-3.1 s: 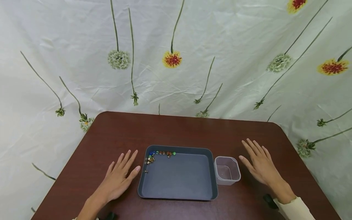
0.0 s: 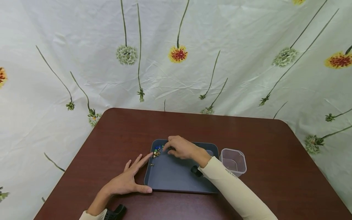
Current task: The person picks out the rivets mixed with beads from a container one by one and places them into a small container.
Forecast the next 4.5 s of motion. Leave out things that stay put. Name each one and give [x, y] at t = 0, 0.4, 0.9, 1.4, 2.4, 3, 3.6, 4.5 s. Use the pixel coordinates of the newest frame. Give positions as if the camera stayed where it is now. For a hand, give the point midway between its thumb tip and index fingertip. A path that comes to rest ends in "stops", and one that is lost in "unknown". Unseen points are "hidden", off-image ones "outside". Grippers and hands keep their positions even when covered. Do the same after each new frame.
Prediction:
small gold metal rivet: [159, 154] [159, 154] [159, 154] [159, 155] [161, 156] [168, 151] [185, 147] [212, 145]
right hand: [158, 153] [154, 153] [152, 153] [152, 155] [154, 156] [161, 151] [177, 148] [205, 146]

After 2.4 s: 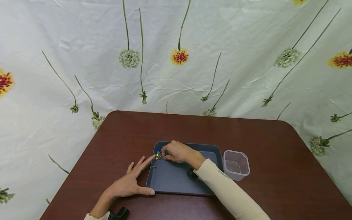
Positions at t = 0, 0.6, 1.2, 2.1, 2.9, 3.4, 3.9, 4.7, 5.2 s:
small gold metal rivet: [163, 158] [170, 153] [187, 149] [214, 147] [228, 151] [231, 154] hidden hidden hidden
right hand: [156, 158] [164, 153] [180, 150] [207, 147] [221, 153] [224, 154] [224, 153] [213, 150] [202, 148]

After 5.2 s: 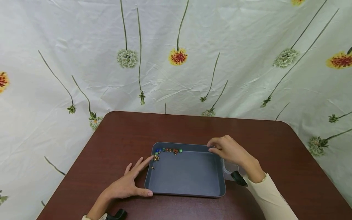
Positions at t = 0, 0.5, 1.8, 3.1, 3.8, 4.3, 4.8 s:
small gold metal rivet: [153, 168] [153, 168] [153, 168] [154, 169] [157, 163] [168, 152] [192, 149]
right hand: [201, 149] [183, 149] [154, 161] [147, 170] [150, 164] [161, 153] [185, 152]

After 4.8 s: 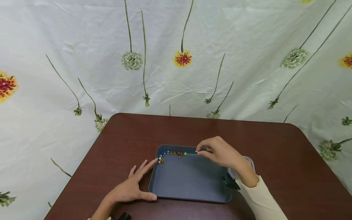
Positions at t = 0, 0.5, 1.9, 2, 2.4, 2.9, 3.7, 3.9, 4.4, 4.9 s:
small gold metal rivet: [196, 152] [220, 153] [237, 157] [240, 174] stops
right hand: [189, 155] [214, 156] [232, 156] [232, 156] [231, 156] [226, 156] [210, 162] [207, 162] [194, 160] [179, 156]

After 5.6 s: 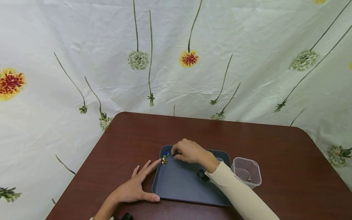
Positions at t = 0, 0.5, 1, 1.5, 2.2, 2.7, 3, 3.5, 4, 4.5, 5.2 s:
small gold metal rivet: [167, 156] [168, 156] [168, 157] [168, 157] [168, 158] [169, 158] [171, 155] [181, 154] [193, 155] [210, 155] [230, 162]
right hand: [165, 156] [161, 156] [161, 157] [161, 157] [162, 158] [161, 158] [164, 155] [173, 154] [186, 156] [203, 156] [223, 163]

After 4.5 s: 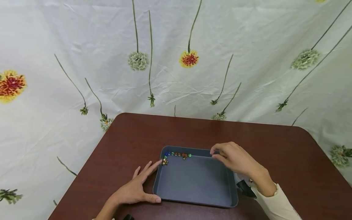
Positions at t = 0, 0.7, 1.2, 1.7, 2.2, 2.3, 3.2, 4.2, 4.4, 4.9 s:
small gold metal rivet: [211, 155] [232, 163] [237, 162] [242, 163] [238, 168] stops
right hand: [204, 157] [224, 164] [230, 164] [235, 163] [234, 162] [233, 162] [211, 166] [186, 161] [183, 160] [172, 161]

